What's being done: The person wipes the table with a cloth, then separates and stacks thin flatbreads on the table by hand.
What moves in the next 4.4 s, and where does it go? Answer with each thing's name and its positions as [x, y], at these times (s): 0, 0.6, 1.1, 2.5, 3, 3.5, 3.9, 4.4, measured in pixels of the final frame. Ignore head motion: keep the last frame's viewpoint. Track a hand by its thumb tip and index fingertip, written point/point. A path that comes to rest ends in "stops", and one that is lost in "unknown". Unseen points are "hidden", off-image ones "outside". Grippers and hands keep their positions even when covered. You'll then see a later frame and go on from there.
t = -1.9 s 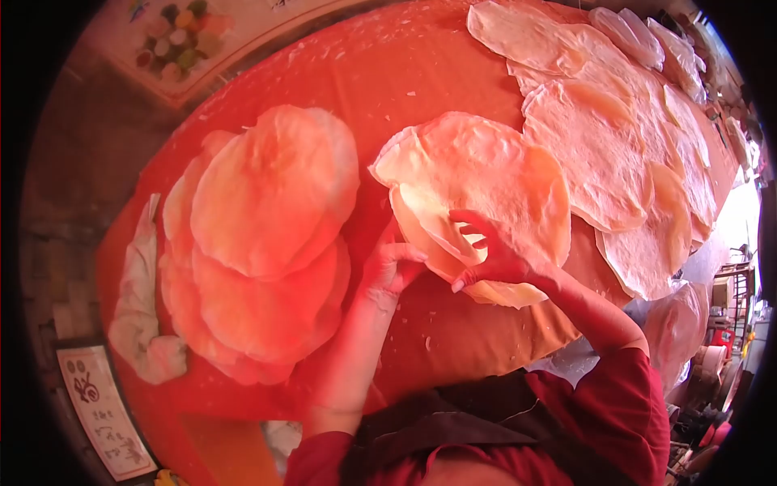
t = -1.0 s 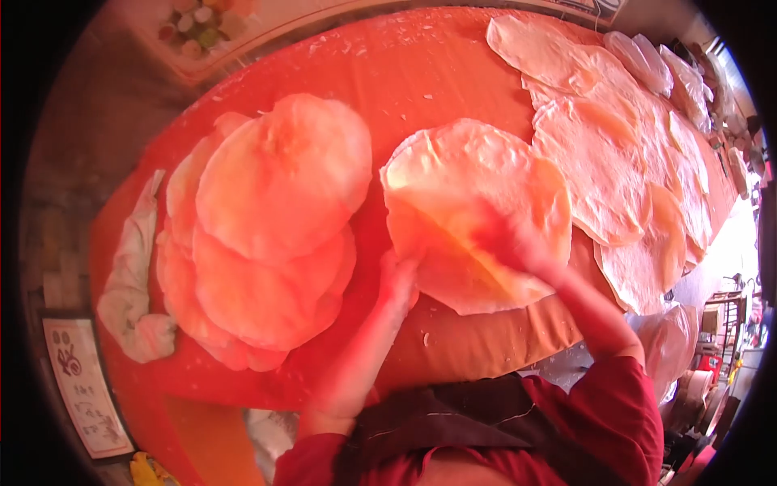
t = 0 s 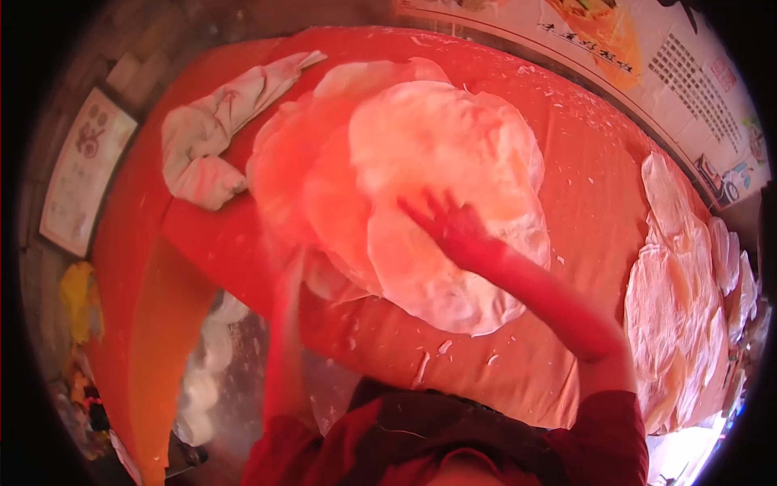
pile of thin flatbreads: [370, 182] [370, 182] [370, 182] [381, 183] [419, 194] [463, 195] [721, 225] [489, 183]
thin round flatbread: [459, 267] [459, 267] [459, 267] [459, 267] [485, 249] hidden hidden hidden
left hand: [302, 255]/[278, 242] [312, 245]/[289, 226] [512, 316]/[505, 289] [257, 222]/[254, 205] [463, 167]/[459, 148] [504, 204]/[501, 163] [647, 159]/[638, 123] [376, 195]/[373, 177]
right hand: [442, 222]/[417, 199] [630, 355]/[640, 338] [604, 374]/[616, 356] [429, 250]/[425, 233] [469, 230]/[467, 213] [513, 193]/[509, 180] [666, 50]/[658, 32] [454, 195]/[484, 181]

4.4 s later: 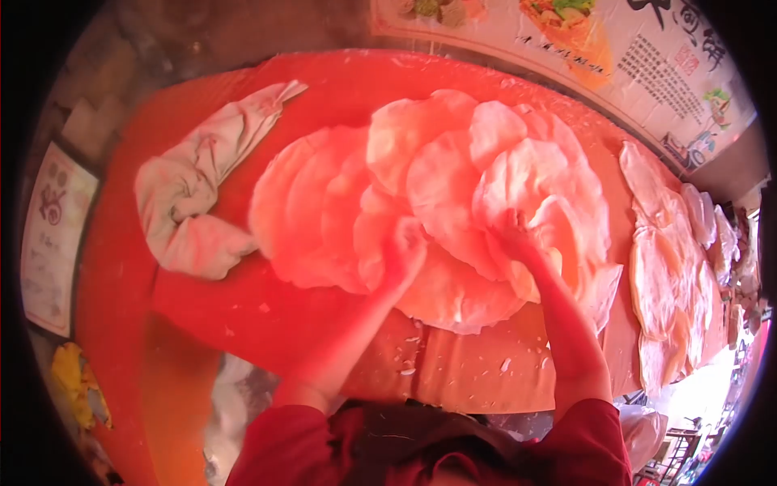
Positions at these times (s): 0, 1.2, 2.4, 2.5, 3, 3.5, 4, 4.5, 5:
pile of thin flatbreads: [510, 207] [546, 214] stops

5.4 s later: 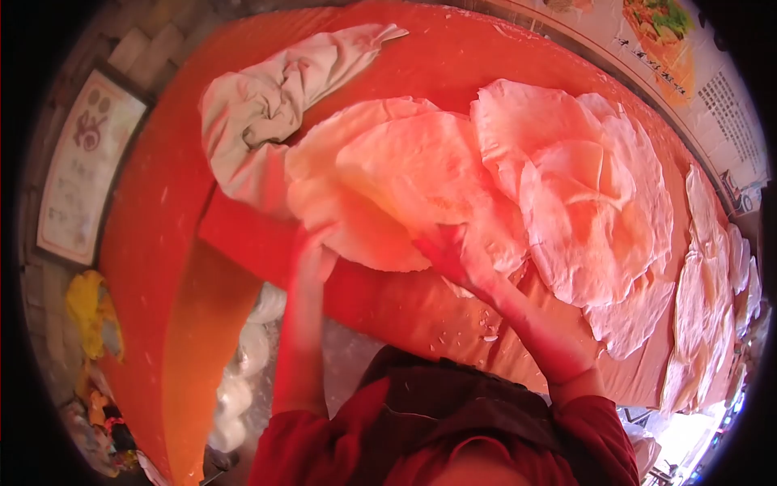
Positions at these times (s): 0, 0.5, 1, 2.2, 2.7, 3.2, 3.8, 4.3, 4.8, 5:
thin round flatbread: [431, 182] [550, 112] [596, 127] [596, 127] [596, 127] [596, 127] [596, 127] hidden hidden hidden
thin round flatbread: [346, 213] [329, 196] [342, 173] [629, 235] [598, 240] [598, 240] [598, 240] hidden hidden hidden
thin round flatbread: [631, 316] [631, 316] [631, 316] [631, 316] [682, 328] [726, 302] [634, 234] stops
thin round flatbread: hidden hidden [692, 304] [692, 304] [692, 304] [692, 304] [692, 304] [692, 304] [701, 319] [686, 314]
left hand: [332, 223]/[327, 207] [224, 171]/[223, 140] [231, 63]/[242, 40] [607, 191]/[604, 188] [587, 227]/[590, 173] [575, 299]/[603, 250] [616, 278]/[620, 254] [642, 330]/[645, 318] [686, 327]/[679, 321] [680, 317]/[675, 315]
right hand: [419, 245]/[416, 236] [646, 94]/[638, 96] [643, 245]/[646, 250] [652, 326]/[655, 324] [670, 346]/[666, 345] [761, 263]/[759, 262] [634, 354]/[636, 350] [681, 337]/[686, 331] [693, 347]/[696, 344] [668, 334]/[680, 324]

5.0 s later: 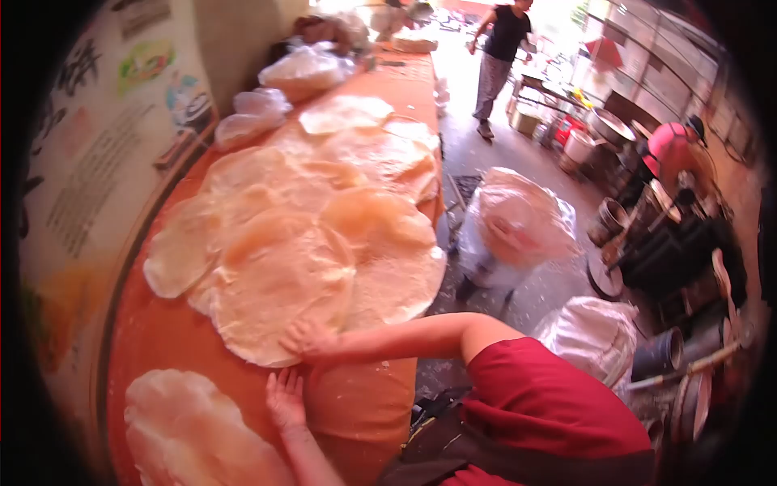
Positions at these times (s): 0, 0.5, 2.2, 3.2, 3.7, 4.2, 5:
thin round flatbread: [285, 289] [283, 296] [285, 332] [263, 348] [267, 343] [252, 230] [147, 394]
thin round flatbread: hidden hidden hidden hidden [269, 405] [260, 380] [235, 429]
left hand: [269, 379]/[275, 370] [280, 396]/[278, 385] [286, 397]/[286, 391] [274, 390]/[261, 378] [282, 390]/[271, 385] [288, 417]/[287, 410] [275, 435]/[266, 419]
right hand: [305, 363]/[288, 336] [285, 350]/[284, 337] [257, 292]/[258, 307] [302, 385]/[273, 364] [301, 367]/[272, 352] [258, 137]/[236, 134] [166, 329]/[165, 305]

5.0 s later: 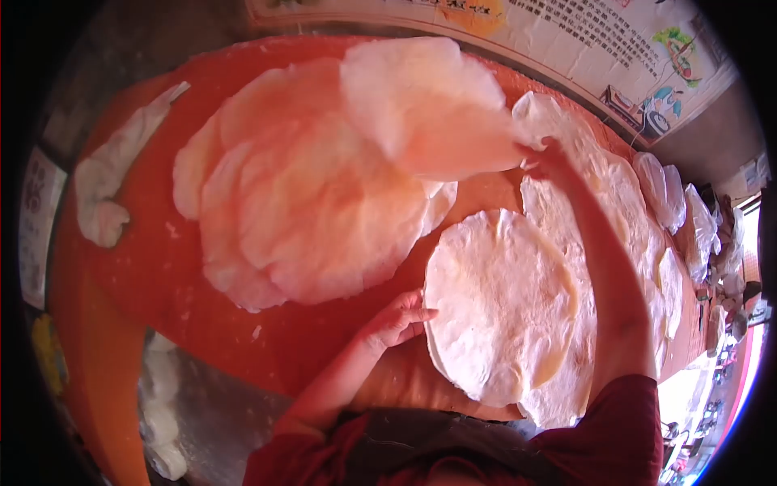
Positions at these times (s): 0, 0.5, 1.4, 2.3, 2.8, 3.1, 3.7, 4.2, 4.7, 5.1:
thin round flatbread: [431, 107] [435, 140] [435, 140] hidden hidden hidden hidden hidden hidden hidden
thin round flatbread: [500, 306] [518, 308] [542, 312] [483, 260] [495, 308] [495, 308] [495, 308] [495, 308] hidden hidden
thin round flatbread: [605, 369] [605, 369] [605, 369] [605, 369] [605, 390] [574, 409] [539, 379] [639, 406] [425, 249] hidden
thin round flatbread: hidden hidden hidden hidden hidden hidden hidden [502, 358] [536, 364] [507, 182]
left hand: [439, 310]/[449, 290] [449, 301]/[451, 291] [459, 275]/[474, 280] [414, 205]/[431, 150] [478, 360]/[477, 343] [522, 355]/[527, 343] [501, 342]/[496, 337] [480, 343]/[483, 336] [513, 308]/[514, 317] [605, 123]/[611, 120]
right hand: [519, 148]/[536, 142] [509, 318]/[508, 312] [500, 329]/[508, 298] [526, 413]/[556, 393] [537, 402]/[546, 400] [498, 423]/[507, 421] [505, 374]/[522, 359] [672, 394]/[678, 392] [499, 407]/[516, 382] [593, 388]/[596, 377]

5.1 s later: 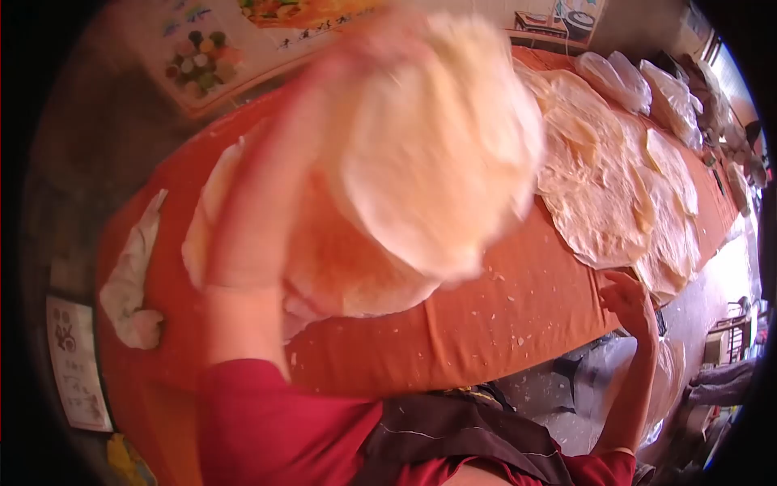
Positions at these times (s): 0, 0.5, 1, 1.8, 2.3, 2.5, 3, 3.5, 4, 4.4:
thin round flatbread: [431, 146] [301, 110] [314, 126] [314, 126] [314, 126] [314, 126] hidden hidden hidden hidden
thin round flatbread: [492, 88] [492, 88] [492, 88] [512, 125] [556, 146] [596, 110] [394, 63] [384, 98] [384, 98] hidden
thin round flatbread: hidden hidden hidden hidden [485, 213] [464, 188] [420, 199] [425, 206] stops
thin round flatbread: hidden [513, 114] [513, 114] [513, 114] [513, 114] [513, 114] [513, 114] [513, 114] [517, 68] [436, 113]
left hand: [435, 55]/[447, 47] [303, 154]/[304, 145] [364, 238]/[357, 226] [461, 218]/[454, 203] [448, 223]/[444, 216] [409, 184]/[403, 178] [366, 208]/[345, 188] [343, 246]/[332, 233] [329, 270]/[323, 260] [342, 269]/[334, 259]
right hand: [607, 293]/[607, 281] [544, 243]/[546, 233] [539, 111]/[537, 119] [516, 132]/[530, 136] [609, 125]/[606, 128] [642, 58]/[646, 67] [388, 103]/[389, 87] [519, 180]/[515, 154] [534, 20]/[531, 24] [572, 247]/[568, 216]

